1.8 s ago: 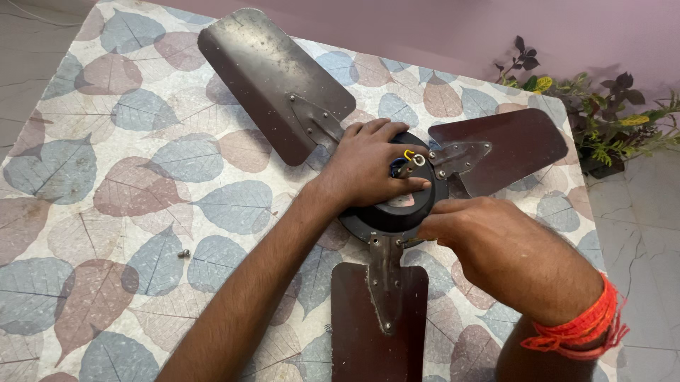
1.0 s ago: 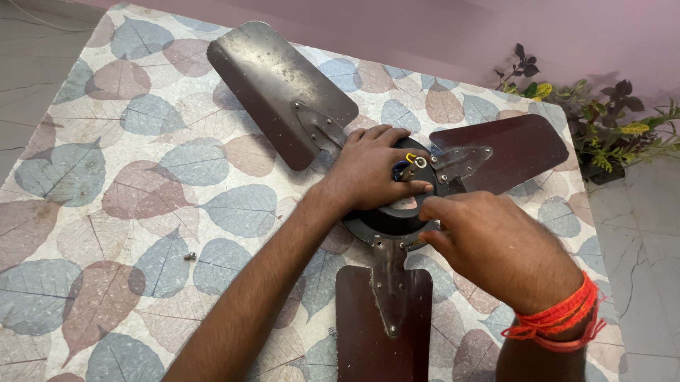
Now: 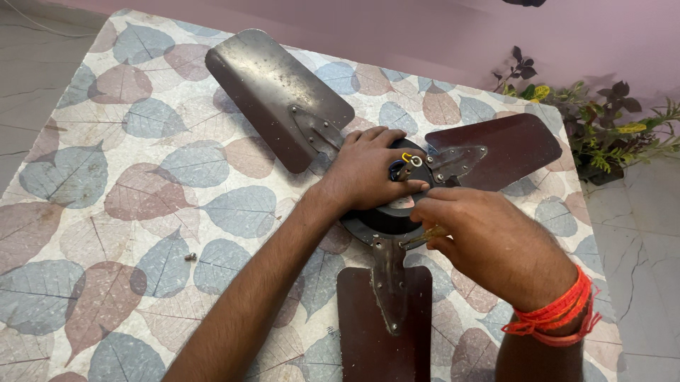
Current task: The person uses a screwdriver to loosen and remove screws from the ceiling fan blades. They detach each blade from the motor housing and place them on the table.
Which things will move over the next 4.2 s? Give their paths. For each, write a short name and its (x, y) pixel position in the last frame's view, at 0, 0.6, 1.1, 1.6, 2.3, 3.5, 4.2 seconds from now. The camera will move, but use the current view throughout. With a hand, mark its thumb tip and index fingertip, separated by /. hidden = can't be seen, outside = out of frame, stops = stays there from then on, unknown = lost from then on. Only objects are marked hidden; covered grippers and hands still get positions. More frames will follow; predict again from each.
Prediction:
left hand: (424, 191)/(419, 155) (423, 190)/(418, 156) (423, 190)/(420, 157) (425, 192)/(420, 155) (374, 254)/(398, 143) stops
right hand: (422, 248)/(416, 219) (425, 245)/(436, 230) (422, 247)/(428, 232) (420, 250)/(427, 236) (416, 249)/(432, 232) (430, 242)/(433, 226) (419, 248)/(417, 231)

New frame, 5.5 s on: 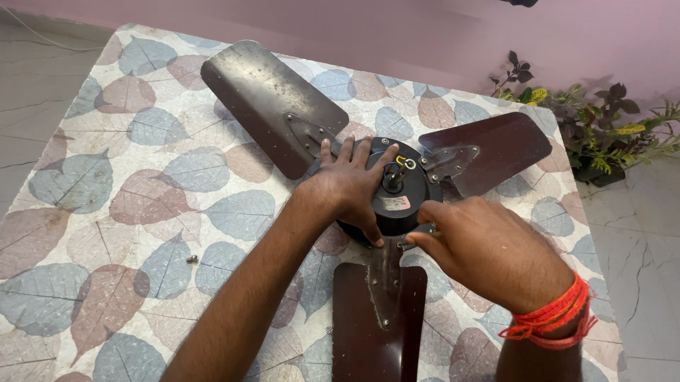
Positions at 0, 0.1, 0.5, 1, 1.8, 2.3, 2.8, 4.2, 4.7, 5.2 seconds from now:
yellow-handled screwdriver: (429, 232) (429, 232) (429, 232) (429, 228) (418, 239) (429, 226) (429, 226) (497, 259) (480, 262) (424, 264)
right hand: (420, 245)/(426, 234) (422, 243)/(428, 234) (415, 241)/(422, 240) (426, 240)/(433, 230) (417, 247)/(402, 224) (419, 241)/(432, 223) (417, 241)/(425, 223) (468, 239)/(469, 250) (453, 247)/(447, 263) (397, 255)/(409, 257)

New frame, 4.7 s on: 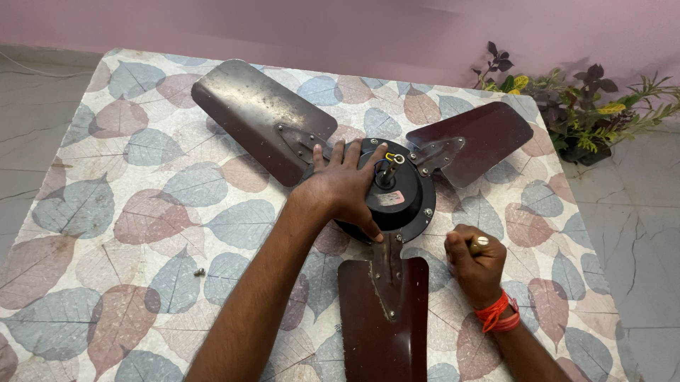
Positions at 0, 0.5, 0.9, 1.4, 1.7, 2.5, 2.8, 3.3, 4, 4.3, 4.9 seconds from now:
yellow-handled screwdriver: (478, 245) (424, 252) (418, 262) (418, 259) (416, 267) (435, 277) (432, 259) (419, 273) (417, 276) (432, 274) (445, 274)
small silver screw: (399, 238) (398, 237) (398, 237) (399, 237) (399, 238) (400, 237) (400, 238) (398, 238) (401, 238) (415, 235) (427, 236)
right hand: (451, 233)/(447, 249) (397, 247)/(409, 247) (400, 248)/(407, 248) (398, 246)/(410, 246) (400, 251)/(408, 254) (412, 245)/(420, 242) (398, 247)/(412, 241) (399, 246)/(410, 252) (400, 245)/(411, 254) (413, 240)/(420, 245) (428, 240)/(427, 232)

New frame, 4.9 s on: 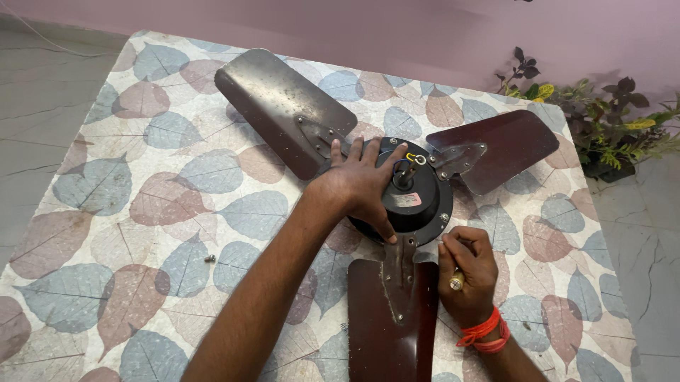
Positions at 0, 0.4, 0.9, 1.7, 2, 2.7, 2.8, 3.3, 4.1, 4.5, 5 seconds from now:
yellow-handled screwdriver: (457, 281) (478, 267) (274, 217) (223, 254) (219, 246) (206, 229) (198, 208) (393, 153) (454, 257) (452, 259) (446, 254)
small silver screw: (441, 241) (449, 219) (247, 205) hidden hidden (217, 259) stops
left hand: (387, 247)/(400, 144) (399, 245)/(406, 143) (405, 206)/(420, 144) (428, 190)/(414, 137) (426, 200)/(414, 138) (429, 197)/(415, 137) (426, 206)/(414, 140) (395, 203)/(400, 137) (387, 245)/(404, 144) (387, 245)/(404, 143) (387, 220)/(402, 110)
right hand: (442, 245)/(441, 236) (452, 222)/(456, 219) (269, 215)/(262, 206) (230, 238)/(229, 239) (227, 235)/(227, 232) (207, 232)/(215, 222) (197, 208)/(201, 202) (353, 144)/(365, 129) (435, 259)/(426, 255) (431, 265)/(419, 264) (427, 263)/(420, 263)

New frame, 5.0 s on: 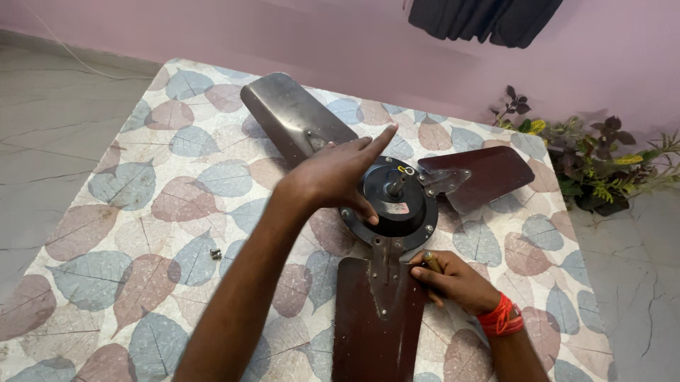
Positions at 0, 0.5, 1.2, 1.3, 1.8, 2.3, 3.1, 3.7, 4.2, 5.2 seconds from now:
yellow-handled screwdriver: (432, 263) (442, 255) (398, 284) (383, 291) (340, 315) (345, 314) (380, 280) (476, 249) (484, 246) (471, 260)
brown fan blade: (379, 316) (381, 312) (294, 308) (278, 312) (226, 331) (211, 327) (201, 317) stops
left hand: (375, 226)/(391, 126) (364, 285)/(346, 193) (211, 357)/(210, 313) (186, 359)/(185, 323) (124, 353)/(130, 327) (139, 361)/(116, 330) (283, 325)/(271, 287) (391, 249)/(393, 255) (379, 233)/(398, 245) (370, 235)/(348, 210)
right hand: (414, 271)/(407, 271) (424, 256)/(415, 257) (379, 280)/(364, 275) (362, 292)/(346, 286) (321, 324)/(309, 309) (327, 323)/(316, 315) (372, 287)/(370, 271) (489, 245)/(476, 239) (508, 255)/(494, 237) (466, 265)/(483, 248)

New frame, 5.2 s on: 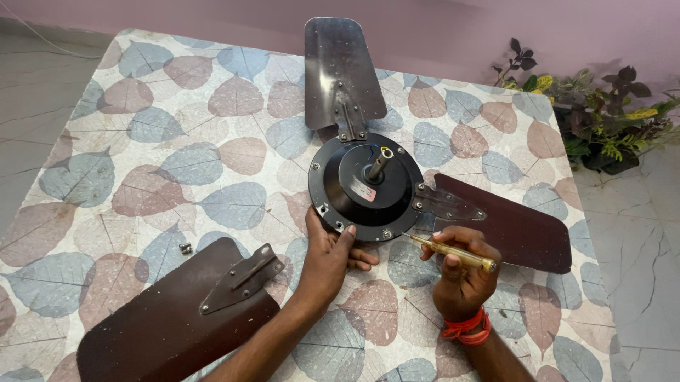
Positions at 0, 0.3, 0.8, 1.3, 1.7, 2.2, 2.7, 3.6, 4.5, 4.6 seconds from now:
yellow-handled screwdriver: (455, 253) (446, 258) (444, 255) (444, 245) (422, 216) (424, 229) (415, 232) (408, 233) (399, 233) (407, 233)
left hand: (348, 227)/(325, 199) (347, 235)/(317, 204) (345, 265)/(327, 241) (384, 247)/(398, 229) (390, 266)/(390, 219) (372, 237)/(389, 214) (372, 238)/(386, 213) (374, 240)/(384, 237) (371, 236)/(382, 212) (370, 237)/(383, 212)
right hand: (450, 257)/(468, 239) (442, 263)/(459, 240) (439, 260)/(453, 239) (434, 244)/(446, 226) (408, 228)/(419, 186) (422, 231)/(437, 233) (414, 233)/(425, 234) (424, 250)/(415, 236) (405, 242)/(401, 227) (415, 249)/(402, 228)

